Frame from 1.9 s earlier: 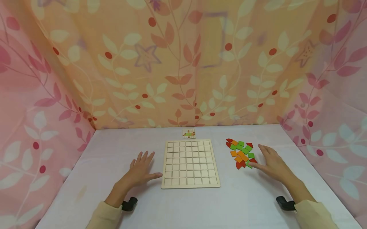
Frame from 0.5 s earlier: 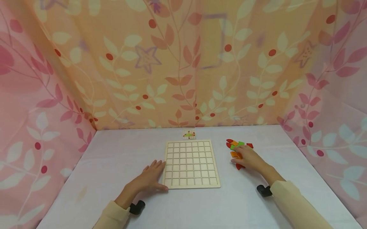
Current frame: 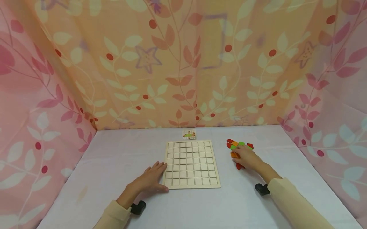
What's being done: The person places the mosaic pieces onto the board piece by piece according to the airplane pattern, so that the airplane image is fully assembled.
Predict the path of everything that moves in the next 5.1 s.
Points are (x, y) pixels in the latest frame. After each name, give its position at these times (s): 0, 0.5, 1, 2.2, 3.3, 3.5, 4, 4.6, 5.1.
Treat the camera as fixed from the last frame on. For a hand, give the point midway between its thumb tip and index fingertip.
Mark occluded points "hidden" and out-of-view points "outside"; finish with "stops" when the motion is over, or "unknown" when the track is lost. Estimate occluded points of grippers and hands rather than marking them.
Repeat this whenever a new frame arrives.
orange square tile: (234, 155) (233, 155) (228, 155) (209, 158) stops
right hand: (232, 158) (231, 158) (227, 158) (208, 161) (208, 161) (211, 158) (227, 151) (244, 145) (249, 155)

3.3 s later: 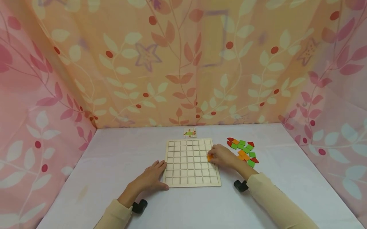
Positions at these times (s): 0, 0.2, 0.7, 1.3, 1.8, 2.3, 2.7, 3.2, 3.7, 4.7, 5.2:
right hand: (208, 160) (211, 157) (228, 149) (245, 144) (250, 153) (256, 162) (255, 164) (255, 166) (254, 165) (254, 162) (253, 165)

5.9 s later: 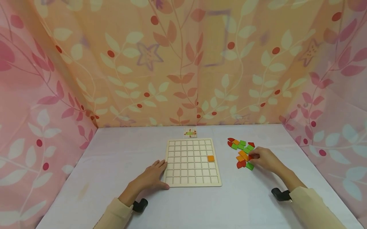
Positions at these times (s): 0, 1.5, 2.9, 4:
red quarter-circle tile: (255, 156) (224, 150) (213, 151) (210, 152)
right hand: (249, 160) (221, 152) (209, 153) (207, 154)

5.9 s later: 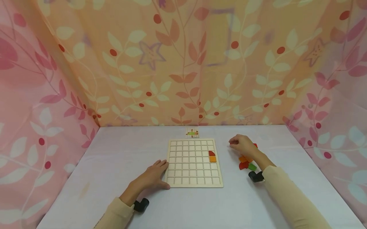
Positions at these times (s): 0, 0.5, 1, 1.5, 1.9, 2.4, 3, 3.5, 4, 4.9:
red quarter-circle tile: (255, 145) (255, 145) (255, 145) (255, 145) (256, 145) (257, 146) (258, 144) (259, 143) (253, 140) (240, 142)
right hand: (229, 145) (246, 142) (251, 145) (254, 146) (257, 145) (258, 145) (256, 146) (257, 146) (249, 142) (238, 145)

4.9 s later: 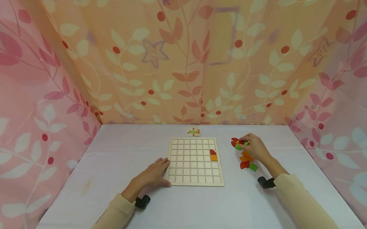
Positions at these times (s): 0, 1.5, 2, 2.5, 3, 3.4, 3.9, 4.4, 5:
red quarter-circle tile: (242, 142) (219, 158) (217, 161) (215, 163) stops
right hand: (239, 144) (216, 160) (214, 164) (211, 167) (212, 167) (212, 167) (212, 167) (225, 157) (244, 148)

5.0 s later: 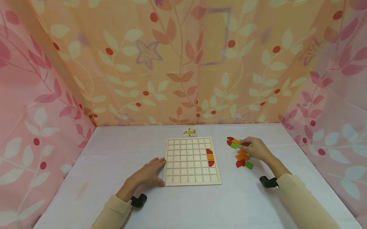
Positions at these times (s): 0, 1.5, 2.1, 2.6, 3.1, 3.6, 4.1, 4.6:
orange square tile: (235, 141) (235, 140) (236, 138) (236, 136) (230, 142) (220, 146) (209, 152) (204, 154)
right hand: (240, 147) (234, 141) (234, 140) (233, 139) (228, 143) (217, 147) (206, 152) (201, 157)

